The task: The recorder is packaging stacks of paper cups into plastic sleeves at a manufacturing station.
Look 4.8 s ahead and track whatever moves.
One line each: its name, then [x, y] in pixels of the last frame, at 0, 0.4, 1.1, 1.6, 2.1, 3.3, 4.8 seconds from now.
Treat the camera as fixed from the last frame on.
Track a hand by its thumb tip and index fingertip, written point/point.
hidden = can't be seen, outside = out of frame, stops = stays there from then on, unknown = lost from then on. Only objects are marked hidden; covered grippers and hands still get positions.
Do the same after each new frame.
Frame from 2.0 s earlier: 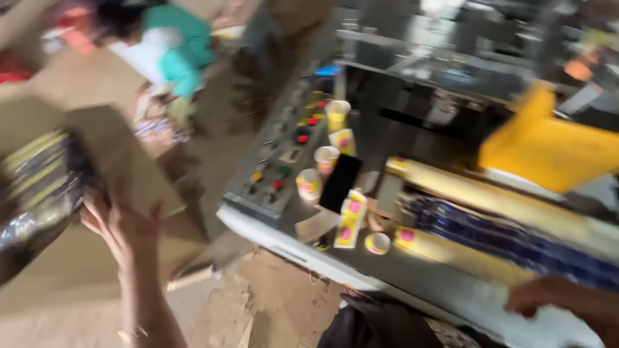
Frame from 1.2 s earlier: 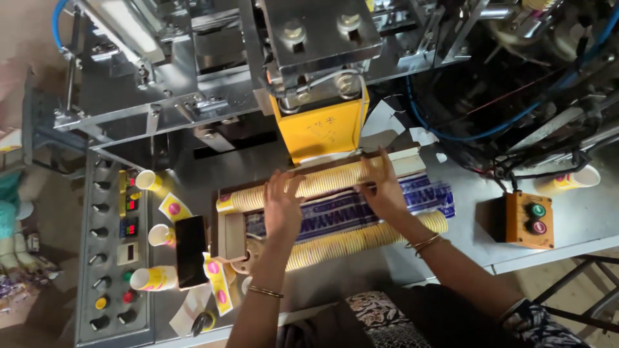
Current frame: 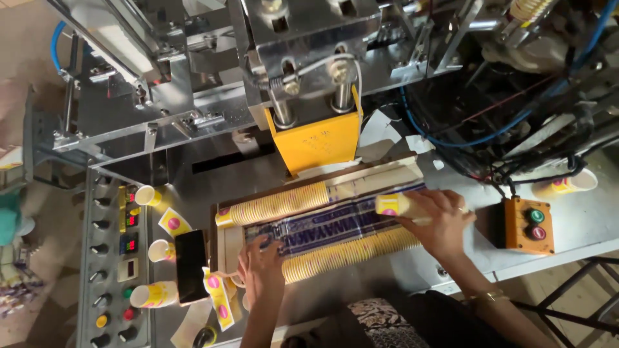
short stack of yellow paper cups: [416, 204] [492, 218] [376, 286] [366, 298] stops
clear plastic sleeve with blue print: [334, 225] [334, 225] [334, 225] [360, 214] [358, 211] [349, 221] [341, 236]
left hand: [284, 256]/[281, 245] [292, 293]/[286, 258] [328, 278]/[330, 260] [309, 234]/[300, 223] [304, 231]/[302, 230] [347, 227]/[342, 219] [349, 249]/[330, 258]
right hand: [401, 221]/[412, 193] [457, 220]/[476, 201] [378, 278]/[385, 252] [429, 202]/[441, 198] [436, 190]/[438, 190] [390, 219]/[400, 186] [362, 244]/[361, 237]

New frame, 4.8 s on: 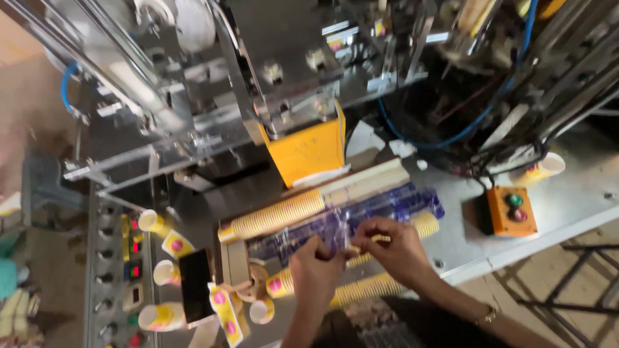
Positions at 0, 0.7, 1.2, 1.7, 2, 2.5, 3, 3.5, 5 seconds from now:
stack of yellow paper cups: [272, 217] [272, 217] [272, 217] [272, 217] [272, 217] [273, 220] [282, 221] [266, 248] [302, 320]
clear plastic sleeve with blue print: [337, 235] [343, 225] [347, 236] [344, 238] [342, 248] [349, 226] [324, 230] [326, 208] [272, 235]
left hand: [346, 250]/[329, 261] [348, 244]/[342, 233] [348, 246]/[343, 244] [328, 238]/[323, 239] [374, 268]/[366, 252] [241, 244]/[236, 229] [249, 247]/[239, 225] [258, 234]/[245, 216] [245, 291]/[226, 279]
right hand: [357, 243]/[356, 237] [364, 241]/[360, 231] [360, 244]/[359, 240] [365, 242]/[368, 236] [370, 247]/[366, 247] [372, 211]/[369, 216] [327, 216]/[329, 218] [363, 248]/[359, 249] [284, 261]/[275, 266]

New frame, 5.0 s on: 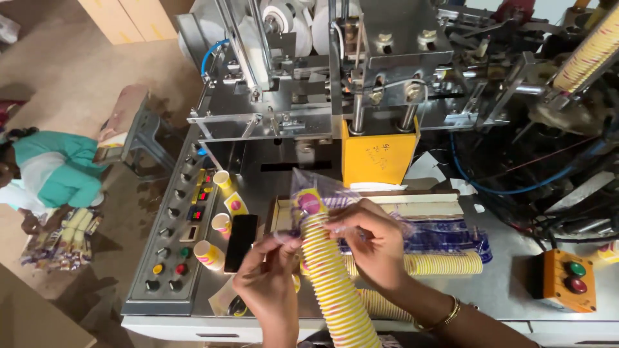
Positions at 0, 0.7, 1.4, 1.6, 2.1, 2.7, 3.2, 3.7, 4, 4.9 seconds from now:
stack of yellow paper cups: [335, 285] [351, 299] [369, 229] [370, 224] [360, 233] [348, 252] [333, 260] [306, 297] [290, 323] [232, 331]
clear plastic sleeve with blue print: [334, 201] [314, 257] [361, 239] [364, 226] [368, 237] [350, 260] [328, 261] [299, 302] [295, 318] [267, 321]
left hand: [296, 242]/[284, 227] [345, 327]/[333, 317] [345, 215]/[335, 201] [295, 288]/[265, 272] [306, 339]/[300, 319] [336, 250]/[335, 239] [297, 270]/[313, 242] [274, 303]/[269, 307] [277, 319]/[298, 315] [250, 341]/[247, 315]
right hand: [337, 226]/[331, 225] outside [373, 199]/[371, 179] [382, 197]/[378, 180] [380, 210]/[374, 199] [362, 232]/[355, 221] [342, 228]/[332, 220] [333, 257]/[327, 257] [313, 339]/outside [280, 326]/[274, 310]

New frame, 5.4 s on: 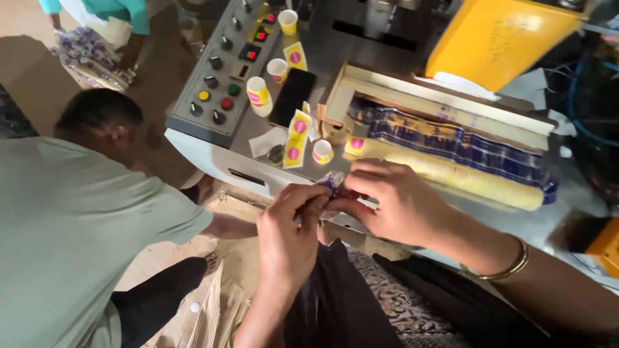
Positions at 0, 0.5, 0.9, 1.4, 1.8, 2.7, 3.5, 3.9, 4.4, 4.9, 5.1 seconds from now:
stack of yellow paper cups: [327, 198] [332, 276] [265, 314] [245, 289] [236, 282] hidden hidden hidden hidden hidden hidden
long stack of yellow paper cups: [426, 169] [426, 169] [426, 169] [426, 169] [426, 169] [426, 169] [426, 169] [440, 171] [458, 172] [446, 165] [437, 169]
clear plastic sleeve with blue print: [330, 189] [331, 270] [265, 309] [247, 285] [237, 279] hidden hidden hidden hidden hidden hidden
clear plastic sleeve with blue print: hidden hidden [297, 51] [393, 114] [399, 122] hidden [444, 146] stops
left hand: [318, 201]/[324, 191] [349, 282]/[320, 233] [292, 310]/[253, 291] [275, 287]/[230, 270] [252, 278]/[220, 266] [224, 182]/[225, 170] [553, 116]/[573, 99] outside [399, 153]/[408, 139] [379, 169]/[400, 124] [379, 173]/[394, 123]
right hand: [335, 218]/[350, 200] [356, 262]/[365, 260] [545, 336]/[534, 333] [402, 125]/[427, 75] [407, 129]/[403, 115] unknown

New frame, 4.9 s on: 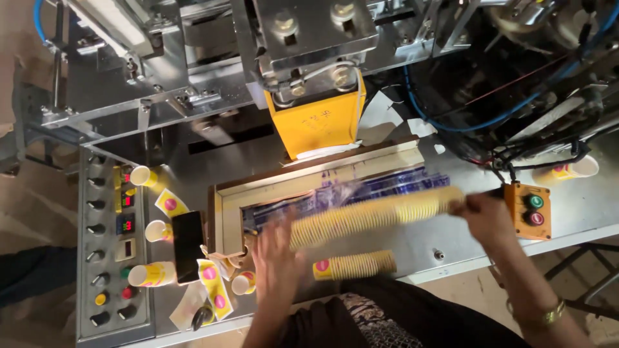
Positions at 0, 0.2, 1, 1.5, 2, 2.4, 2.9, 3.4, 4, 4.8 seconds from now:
short stack of yellow paper cups: [354, 266] [354, 266] [354, 266] [354, 266] [354, 266] [354, 266] [354, 266] [354, 266] [360, 266] [360, 252]
long stack of yellow paper cups: [348, 220] [343, 228] [288, 175] [282, 183] [282, 183] [282, 183] [277, 183] [275, 180] [279, 188] [279, 188]
short stack of yellow paper cups: hidden hidden hidden hidden hidden hidden [357, 159] [412, 161] [437, 256] [421, 239]
clear plastic sleeve with blue print: [343, 193] [343, 193] [353, 208] [351, 214] stops
left hand: [298, 253]/[290, 208] [298, 258]/[285, 208] [272, 208]/[263, 176] [223, 217]/[216, 219] [229, 230]/[219, 227] [234, 233]/[223, 233] [334, 184]/[324, 161] [334, 181]/[324, 159] [332, 284]/[332, 254] [325, 236]/[324, 229]
right hand: [450, 204]/[452, 205] [454, 203]/[454, 200] [367, 183]/[398, 154] [359, 206]/[373, 187] [392, 206]/[397, 196] [378, 171]/[389, 149] [336, 188]/[338, 158] [397, 182]/[409, 153] [421, 267]/[430, 242] [366, 246]/[376, 206]

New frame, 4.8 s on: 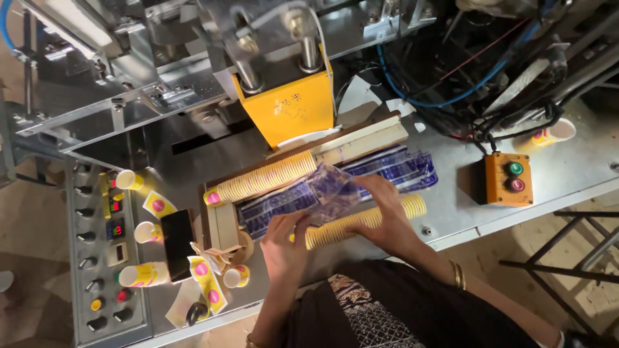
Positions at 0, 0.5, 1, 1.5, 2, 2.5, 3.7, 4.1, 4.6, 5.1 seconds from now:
short stack of yellow paper cups: [340, 229] [324, 223] [324, 223] [324, 223] [324, 223] [324, 223] [324, 223] hidden hidden hidden
clear plastic sleeve with blue print: [332, 193] [266, 212] [285, 194] [273, 202] [308, 215] [321, 213] [322, 223] [320, 228] [328, 225] [334, 238]
left hand: [306, 218]/[304, 211] [198, 234]/[187, 224] [220, 205]/[218, 198] [147, 236]/[143, 233] [239, 221]/[237, 217] [315, 239]/[312, 233] [297, 241]/[286, 226] [300, 237]/[299, 220] [315, 225]/[311, 224] [314, 238]/[323, 213]
right hand: [348, 224]/[354, 184] [321, 181]/[317, 176] [332, 187]/[332, 176] [351, 179]/[351, 174] [349, 159]/[343, 150] [319, 230]/[299, 181] [321, 230]/[319, 224] [318, 230]/[319, 216] [345, 226]/[340, 228] [325, 231]/[310, 185]

